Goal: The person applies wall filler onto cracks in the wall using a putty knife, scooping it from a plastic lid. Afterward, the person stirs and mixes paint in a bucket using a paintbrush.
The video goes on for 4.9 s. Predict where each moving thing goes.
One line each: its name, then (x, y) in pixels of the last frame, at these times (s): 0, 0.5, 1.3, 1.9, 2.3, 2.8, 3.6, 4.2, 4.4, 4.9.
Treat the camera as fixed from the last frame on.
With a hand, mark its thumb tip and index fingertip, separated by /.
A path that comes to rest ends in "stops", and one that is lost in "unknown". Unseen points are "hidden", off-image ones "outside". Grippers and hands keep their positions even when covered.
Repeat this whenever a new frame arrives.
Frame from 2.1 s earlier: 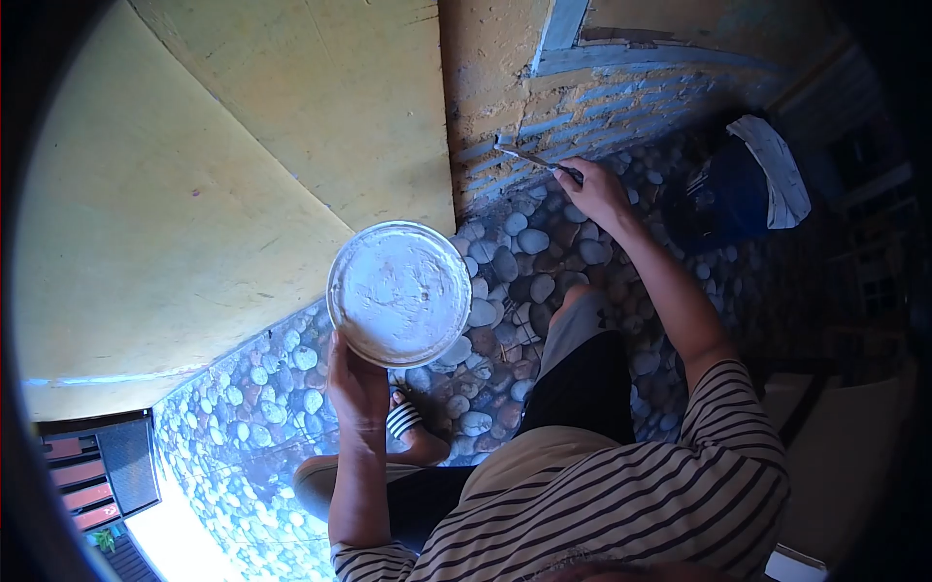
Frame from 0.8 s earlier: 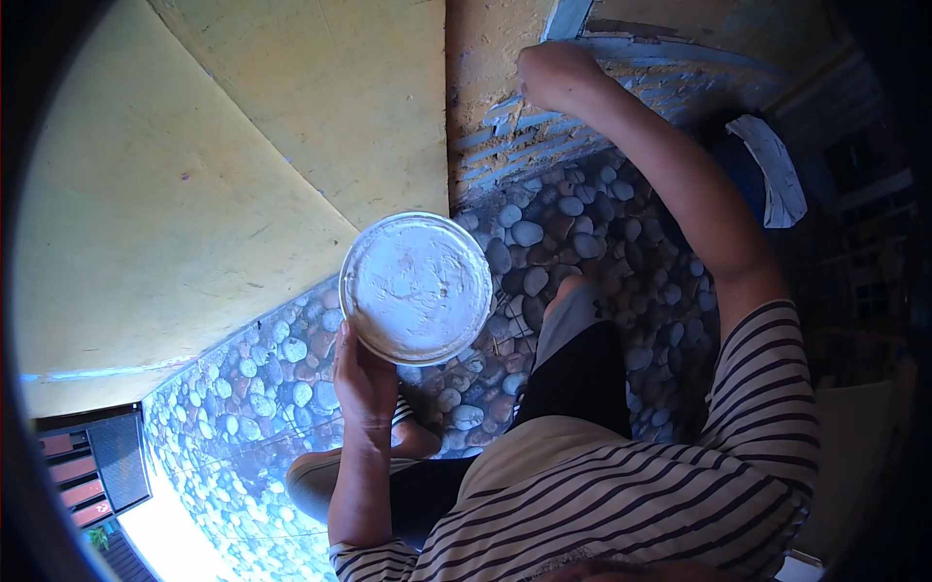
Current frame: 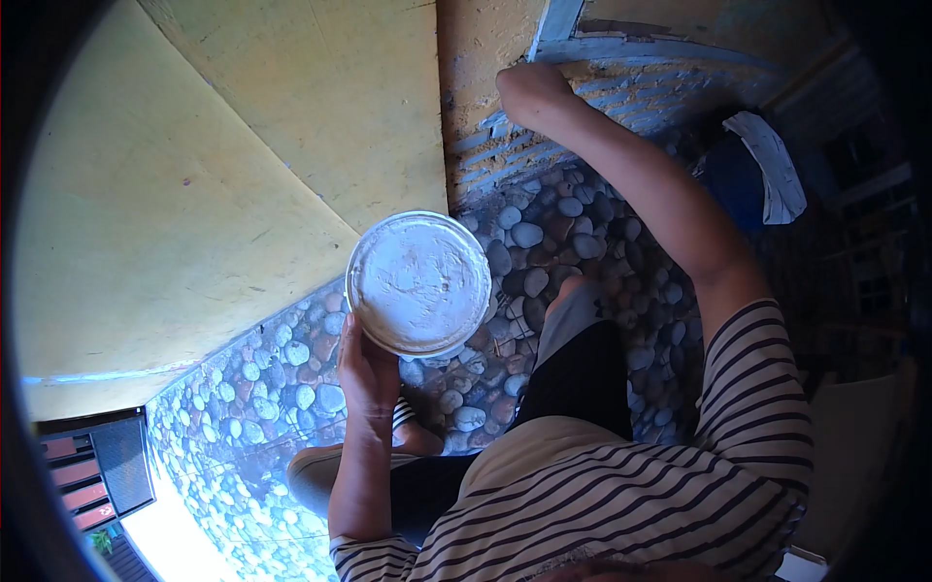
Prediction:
round white plastic lid: (418, 284) (413, 278) (393, 271) (416, 289) (436, 307) (450, 326) (425, 279) (425, 270) (425, 267) (445, 265)
metal putty knife: (508, 124) (511, 114) (459, 280) (470, 234) (452, 244) (448, 268) (458, 303) (440, 309) (437, 309) (453, 274)
left hand: (350, 318)/(369, 295) (351, 311)/(364, 292) (344, 310)/(359, 294) (351, 305)/(372, 295) (369, 307)/(390, 298) (387, 304)/(407, 308) (369, 298)/(389, 285) (380, 300)/(400, 283) (384, 299)/(401, 282) (398, 299)/(413, 283)
right hand: (512, 101)/(522, 95) (523, 105)/(525, 102) (506, 316)/(485, 286) (527, 229)/(495, 221) (508, 218)/(475, 222) (490, 232)/(466, 241) (513, 314)/(484, 301) (485, 352)/(464, 324) (474, 355)/(457, 324) (492, 318)/(479, 288)

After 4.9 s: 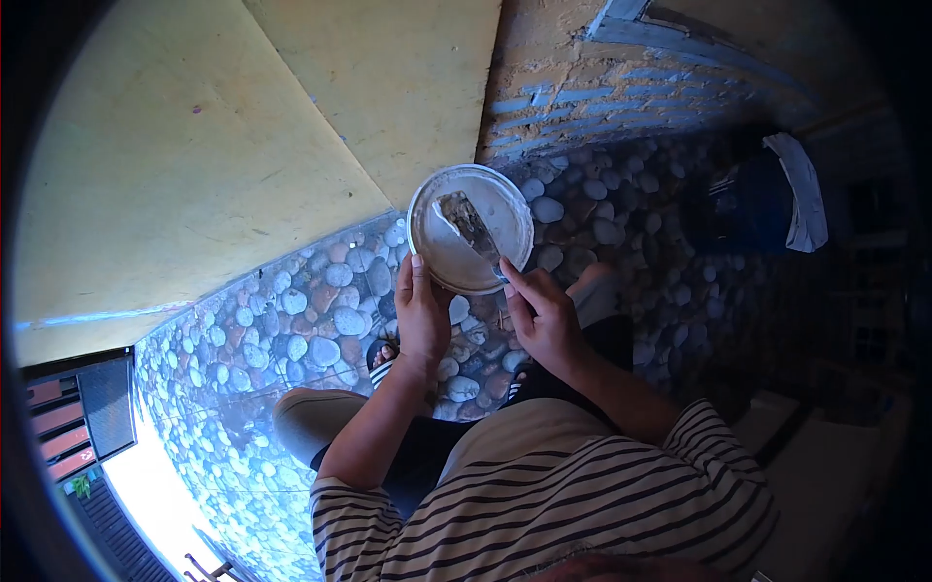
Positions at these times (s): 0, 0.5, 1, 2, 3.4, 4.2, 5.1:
round white plastic lid: (470, 228) (464, 228) (456, 235) (460, 242) (468, 241) (462, 244) (455, 240)
metal putty knife: (479, 239) (580, 164) (595, 143) (598, 94) (600, 99) (615, 108) (613, 103)
left hand: (414, 258)/(433, 243) (406, 257)/(426, 247) (398, 267)/(418, 255) (401, 270)/(420, 260) (408, 263)/(427, 253) (404, 270)/(422, 258) (394, 263)/(414, 254)
right hand: (514, 293)/(507, 258) (599, 199)/(598, 181) (608, 155)/(610, 143) (613, 89)/(616, 88) (615, 95)/(618, 97) (630, 103)/(627, 103) (621, 96)/(617, 99)

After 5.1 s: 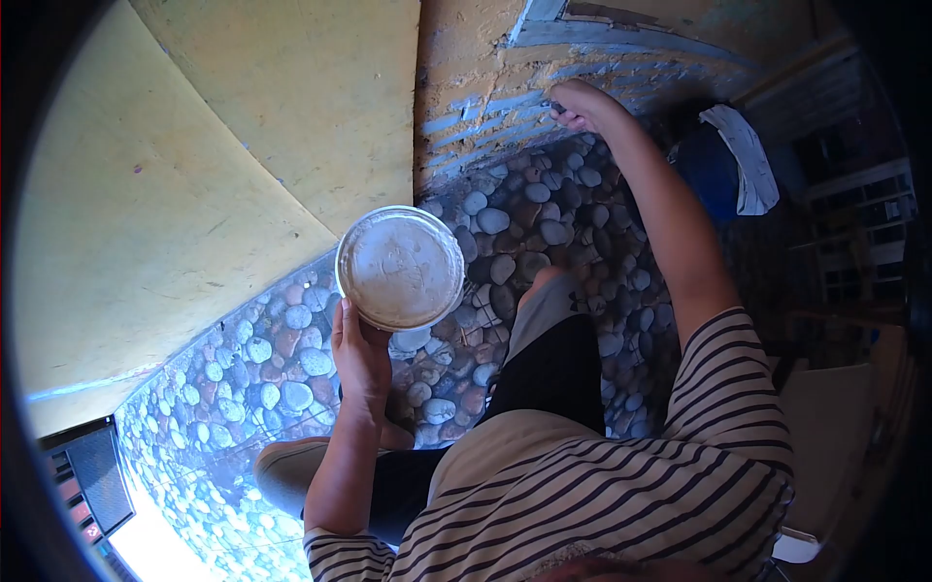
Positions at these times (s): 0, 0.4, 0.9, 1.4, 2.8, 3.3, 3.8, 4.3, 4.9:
round white plastic lid: (400, 268) (401, 268) (395, 258) (397, 255) (382, 253) (388, 256) (403, 259) (438, 282) (447, 300)
metal putty knife: (542, 105) (525, 102) (507, 132) (481, 206) (489, 236) (477, 257) (490, 219) (462, 216) (444, 234)
left hand: (344, 300)/(362, 287) (346, 303)/(362, 286) (344, 291)/(359, 275) (344, 286)/(358, 270) (332, 288)/(345, 272) (343, 296)/(357, 279) (340, 290)/(360, 276) (363, 290)/(385, 282) (372, 286)/(390, 276)
right hand: (549, 97)/(546, 100) (532, 99)/(527, 102) (534, 140)/(527, 147) (528, 207)/(509, 188) (528, 251)/(512, 230) (496, 299)/(500, 267) (525, 248)/(516, 218) (514, 228)/(491, 200) (502, 229)/(473, 210)

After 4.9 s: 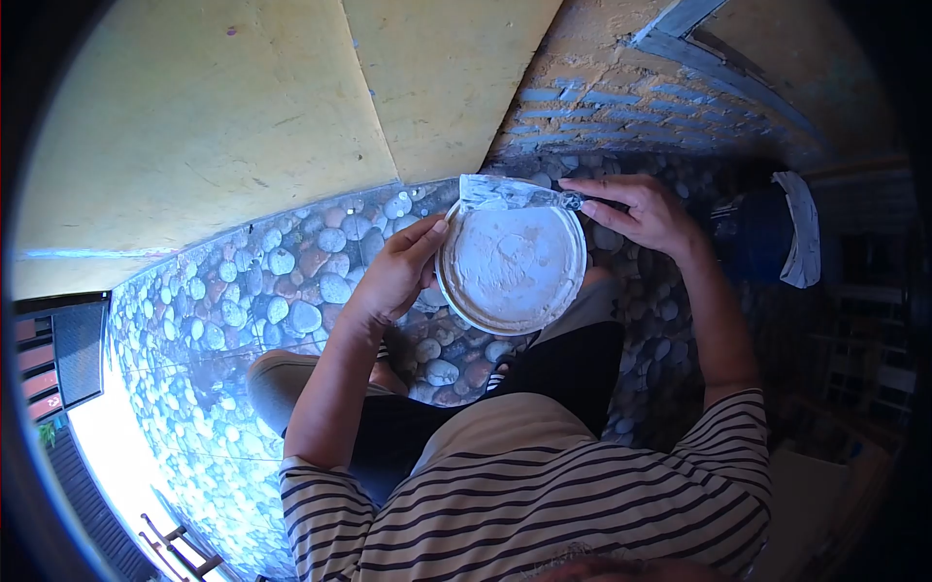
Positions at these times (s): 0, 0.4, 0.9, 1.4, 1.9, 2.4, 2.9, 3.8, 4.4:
round white plastic lid: (511, 260) (493, 238) (497, 251) (495, 265) (497, 261) (500, 242) (498, 230) (493, 215) (487, 208)
metal putty knife: (532, 195) (580, 194) (559, 193) (539, 188) (506, 205) (513, 197) (508, 207) (519, 184) (567, 163)
left hand: (442, 223)/(459, 220) (421, 213)/(443, 215) (426, 221)/(444, 220) (430, 223)/(450, 228) (432, 221)/(454, 227) (428, 212)/(451, 218) (422, 207)/(448, 209) (419, 199)/(444, 200) (416, 191)/(440, 193)
right hand: (588, 209)/(567, 182) (626, 217)/(615, 190) (607, 216)/(596, 190) (588, 199)/(568, 175) (569, 203)/(546, 180) (573, 208)/(552, 181) (566, 221)/(544, 196) (570, 214)/(555, 188) (613, 192)/(605, 166)

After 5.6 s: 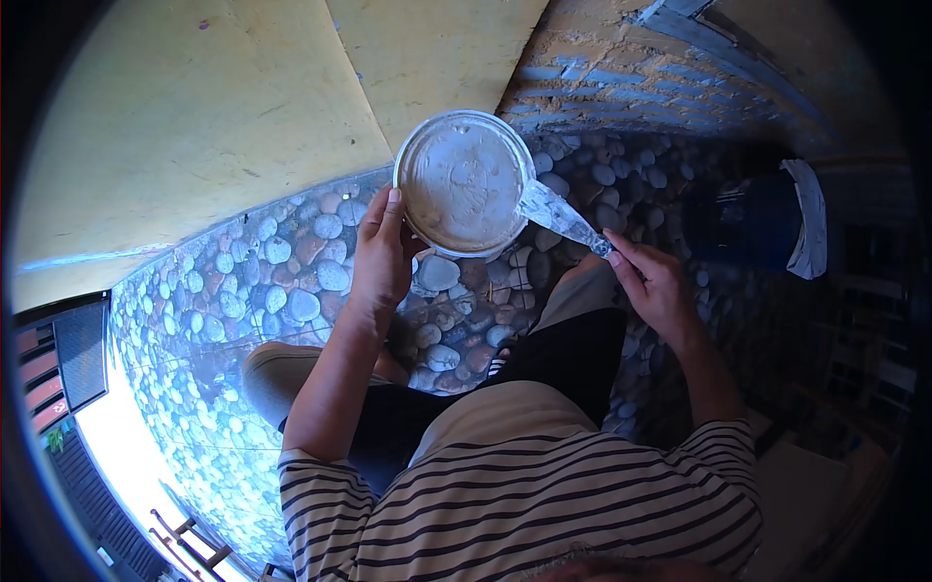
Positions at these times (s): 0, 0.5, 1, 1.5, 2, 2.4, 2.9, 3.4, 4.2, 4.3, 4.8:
round white plastic lid: (465, 183) (473, 194) (476, 198) (465, 184) (477, 193) (482, 194) (494, 199) (505, 204) stops
metal putty knife: (574, 226) (577, 229) (561, 239) (529, 250) (509, 253) (494, 247) (503, 222) (523, 215) stops
left hand: (393, 191)/(414, 179) (405, 198)/(427, 186) (410, 200)/(433, 192) (408, 204)/(426, 193) (420, 212)/(439, 200) (433, 218)/(449, 201) (454, 226)/(458, 206) (460, 227)/(464, 207) stops
right hand: (616, 258)/(611, 229) (624, 244)/(609, 219) (603, 253)/(590, 232) (563, 275)/(558, 256) (541, 280)/(537, 263) (520, 282)/(516, 265) (527, 256)/(516, 243) (551, 246)/(537, 236) (557, 242)/(545, 231) stops

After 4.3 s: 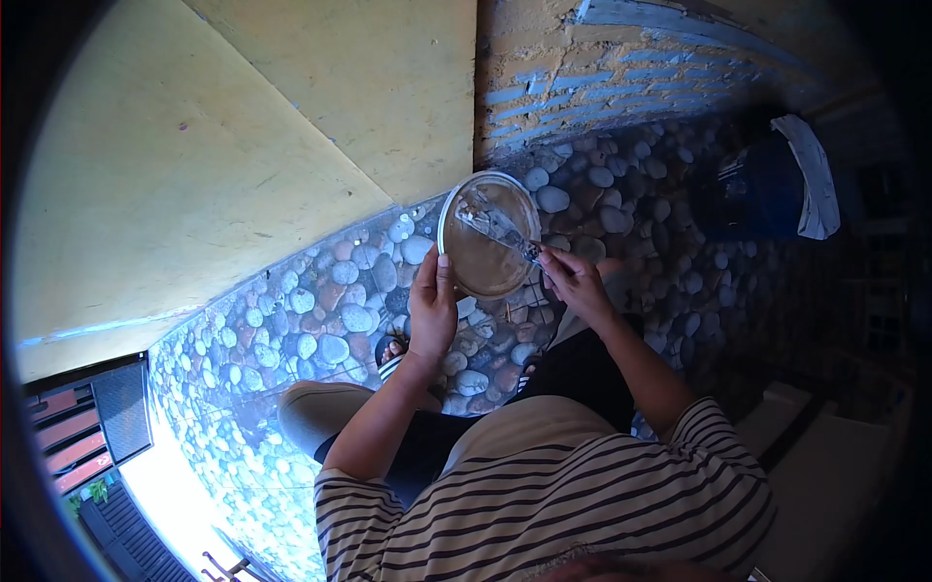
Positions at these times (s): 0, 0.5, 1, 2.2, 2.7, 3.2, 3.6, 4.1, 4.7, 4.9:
round white plastic lid: (489, 234) (486, 237) (482, 241) (461, 240) stops
metal putty knife: (513, 239) (509, 243) (510, 244) (607, 110) (592, 84) (596, 79) (601, 95) stops
left hand: (444, 258)/(448, 239) (442, 255)/(446, 238) (443, 252)/(448, 235) (402, 257)/(421, 249) stops
right hand: (543, 257)/(533, 248) (542, 260)/(535, 245) (543, 259)/(533, 246) (618, 121)/(624, 125) (614, 90)/(617, 87) (616, 81)/(622, 76) (612, 98)/(619, 98) stops

